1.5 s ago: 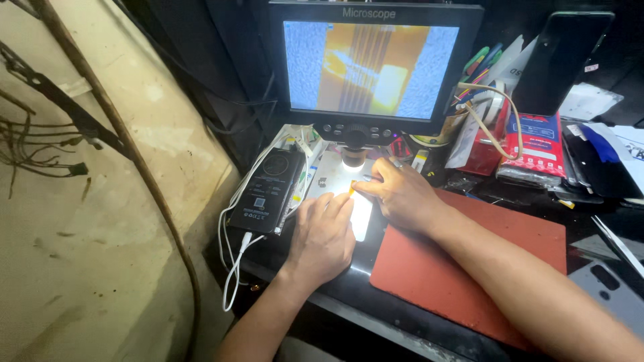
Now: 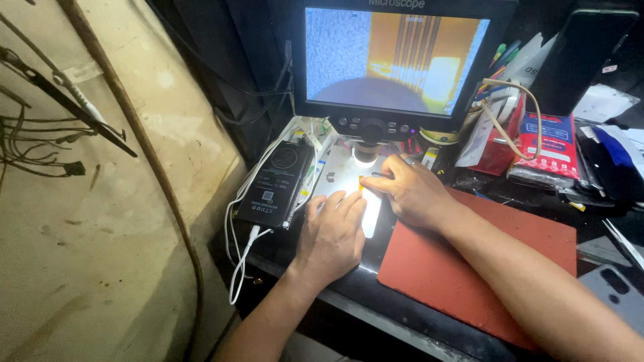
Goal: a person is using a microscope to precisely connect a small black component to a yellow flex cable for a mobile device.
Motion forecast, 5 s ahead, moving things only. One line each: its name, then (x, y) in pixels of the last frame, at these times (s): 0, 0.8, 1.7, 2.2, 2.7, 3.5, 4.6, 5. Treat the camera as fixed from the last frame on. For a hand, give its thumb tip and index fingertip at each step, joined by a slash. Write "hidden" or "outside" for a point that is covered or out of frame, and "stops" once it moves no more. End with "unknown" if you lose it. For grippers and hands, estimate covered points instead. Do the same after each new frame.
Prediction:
right hand: (388, 187)/(367, 184) (370, 182)/(364, 175) (372, 180)/(366, 174) stops

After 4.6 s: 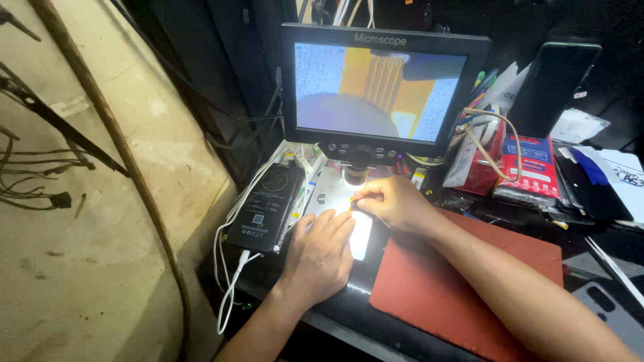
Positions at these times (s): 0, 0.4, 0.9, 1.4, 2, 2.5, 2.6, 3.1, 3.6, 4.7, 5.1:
left hand: (342, 242)/(350, 235) (344, 241)/(353, 231) (346, 245)/(354, 225) stops

